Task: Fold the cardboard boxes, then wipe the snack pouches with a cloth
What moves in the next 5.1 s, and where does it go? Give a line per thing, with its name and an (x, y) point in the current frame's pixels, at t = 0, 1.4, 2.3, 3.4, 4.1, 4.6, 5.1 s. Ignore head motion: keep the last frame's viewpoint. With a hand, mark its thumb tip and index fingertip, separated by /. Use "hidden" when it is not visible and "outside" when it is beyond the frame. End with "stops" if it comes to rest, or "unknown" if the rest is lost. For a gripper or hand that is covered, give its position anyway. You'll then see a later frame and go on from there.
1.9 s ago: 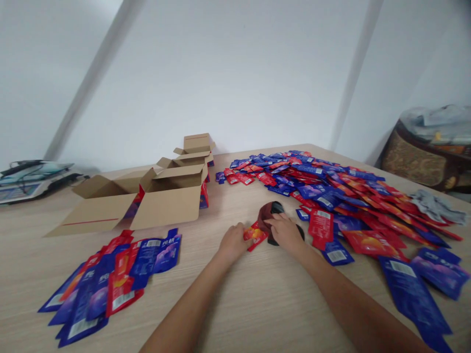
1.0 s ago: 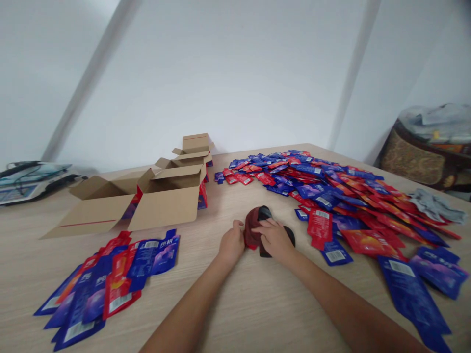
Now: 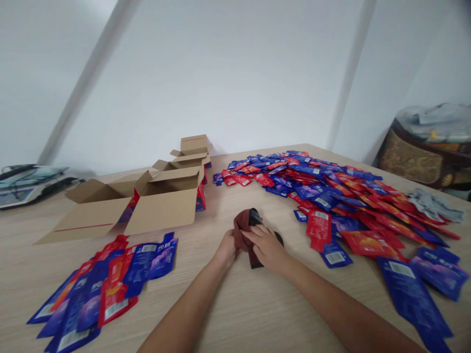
maroon and black cloth: (247, 228) (272, 211) (266, 211) (268, 212) (264, 215) (262, 250) (259, 239)
red snack pouch: hidden hidden (230, 179) (255, 237) (257, 240) (260, 224) (253, 230)
left hand: (250, 233)/(252, 232) (234, 231)/(230, 224) (238, 188)/(236, 183) (253, 268)/(261, 252) (254, 254)/(253, 233) (261, 263)/(252, 227) (248, 233)/(252, 232)
right hand: (258, 244)/(242, 231) (278, 220)/(269, 209) (274, 221)/(264, 210) (273, 225)/(262, 214) (269, 229)/(259, 221) (265, 241)/(260, 249) unknown

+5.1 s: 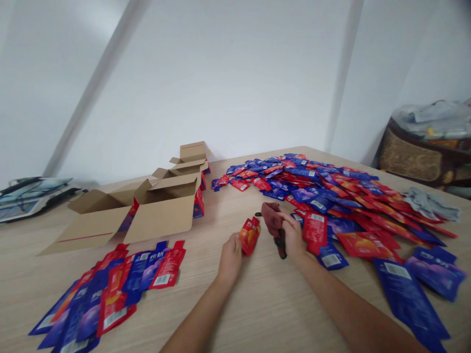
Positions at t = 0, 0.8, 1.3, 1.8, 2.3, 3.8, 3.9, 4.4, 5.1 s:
maroon and black cloth: (255, 244) (251, 228) (253, 225) (265, 223) (268, 219) (266, 222) (269, 219) (251, 225) (262, 223)
red snack pouch: (249, 235) (243, 253) (242, 245) (245, 238) (247, 242) (248, 245) (251, 244) (239, 239) (241, 229)
left hand: (244, 238)/(248, 238) (244, 247)/(248, 241) (240, 245)/(244, 237) (239, 244)/(243, 238) (242, 249)/(246, 239) (241, 248)/(237, 233) (247, 255)/(244, 235) (238, 237)/(241, 237) (239, 249)/(244, 233)

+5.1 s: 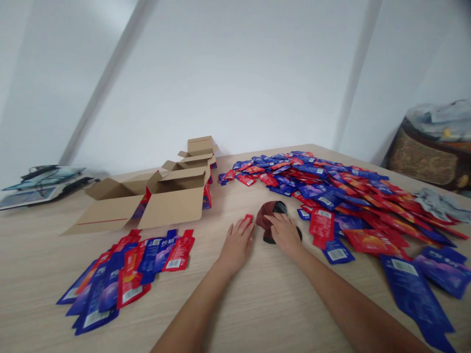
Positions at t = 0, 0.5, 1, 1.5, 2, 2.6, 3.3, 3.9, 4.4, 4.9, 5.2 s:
maroon and black cloth: (269, 216) (268, 216) (267, 213) (266, 214) (271, 209) (266, 210) (267, 205) (260, 240) (282, 228) (247, 232) (270, 215)
red snack pouch: (179, 252) (169, 255) (153, 271) stops
red snack pouch: (248, 221) (186, 242) (178, 252) stops
red snack pouch: hidden hidden (247, 176) (248, 176) (252, 190) (257, 231) (258, 231) (270, 219) (258, 227) (267, 220) (254, 234)
left hand: (246, 239)/(252, 224) (199, 242)/(201, 236) (232, 226)/(228, 217) (256, 188)/(252, 184) (255, 210)/(256, 204) (251, 255)/(260, 247) (248, 251)/(257, 245) (249, 253)/(258, 254) (262, 240)/(260, 230) (251, 234)/(254, 233) (252, 239)/(255, 240)
right hand: (274, 226)/(265, 216) (273, 225)/(264, 216) (272, 224)/(263, 215) (272, 223)/(262, 213) (279, 217)/(270, 205) (269, 222)/(261, 217) (269, 214)/(264, 209) (261, 241)/(254, 244) (281, 220)/(277, 216) (255, 244)/(243, 230) (274, 225)/(266, 214)

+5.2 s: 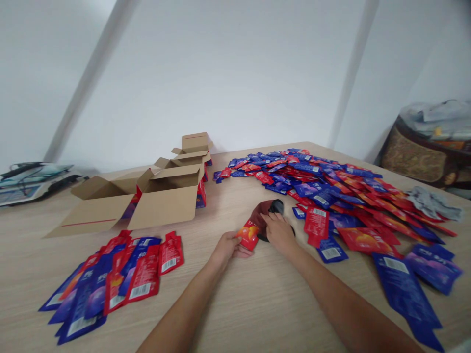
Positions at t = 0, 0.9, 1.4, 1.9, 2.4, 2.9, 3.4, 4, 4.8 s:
maroon and black cloth: (266, 215) (250, 230) (275, 218) (271, 219) (271, 218) (271, 213) (274, 212) (252, 225) (268, 214)
red snack pouch: (144, 275) (144, 275) (144, 275) (144, 275) (99, 291) hidden hidden (129, 319) (129, 319)
red snack pouch: (171, 253) (171, 253) (171, 253) (171, 253) (126, 259) (143, 257) stops
red snack pouch: (249, 235) (237, 246) (242, 234) (209, 232) (147, 249) (163, 255) stops
blue snack pouch: hidden hidden hidden hidden hidden (279, 185) (276, 187) (241, 226) (254, 242)
left hand: (247, 239)/(250, 241) (243, 242)/(248, 238) (230, 232)/(229, 234) (214, 245)/(216, 235) (158, 257)/(156, 253) (251, 222)/(250, 211) (270, 201)/(272, 193) (236, 226)/(236, 230) (255, 245)/(248, 223)
right hand: (270, 225)/(261, 214) (259, 242)/(243, 236) (275, 225)/(266, 221) (274, 226)/(265, 222) (274, 226)/(264, 222) (279, 219)/(268, 210) (281, 217)/(272, 207) (260, 233)/(248, 223) (272, 227)/(262, 212)

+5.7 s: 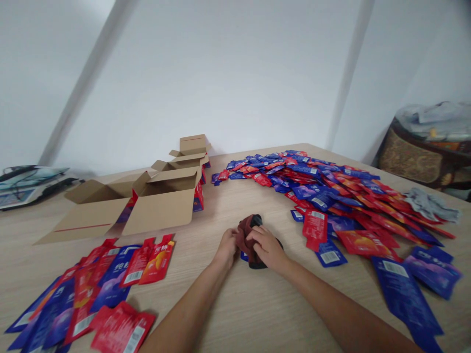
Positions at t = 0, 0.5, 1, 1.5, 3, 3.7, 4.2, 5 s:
maroon and black cloth: (249, 234) (265, 228) (235, 238) (269, 215) (263, 221) (261, 221) (264, 217) (267, 216)
blue snack pouch: (244, 255) (229, 225) (237, 236) (246, 247) (237, 239) (167, 253) stops
left hand: (245, 234)/(242, 233) (227, 227)/(226, 220) unknown
right hand: (256, 246)/(245, 246) (271, 232)/(259, 232) (243, 257)/(227, 238) (273, 225)/(264, 210) (266, 232)/(258, 223) (265, 233)/(257, 222) (272, 224)/(262, 213) (272, 221)/(265, 209)

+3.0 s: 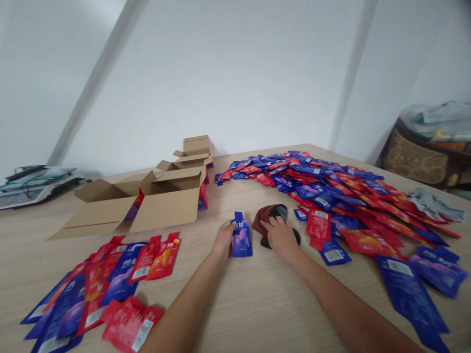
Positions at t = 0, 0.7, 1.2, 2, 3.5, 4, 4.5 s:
maroon and black cloth: (267, 220) (265, 219) (268, 216) (271, 215) (254, 229) (263, 219) (247, 254)
blue snack pouch: (241, 236) (174, 249) stops
red snack pouch: hidden hidden (266, 178) (266, 185) (242, 253) (246, 245) (249, 223)
left hand: (238, 222)/(240, 220) (199, 243)/(200, 238) (254, 219)/(252, 211) (266, 200)/(269, 193) (252, 228)/(255, 226) (252, 229)/(254, 226) (246, 223)/(247, 220)
right hand: (270, 230)/(262, 222) (269, 232)/(261, 221) (276, 223)/(266, 212) (276, 220)/(270, 208) (265, 237)/(252, 224) (268, 232)/(258, 219) (257, 261)/(243, 268)

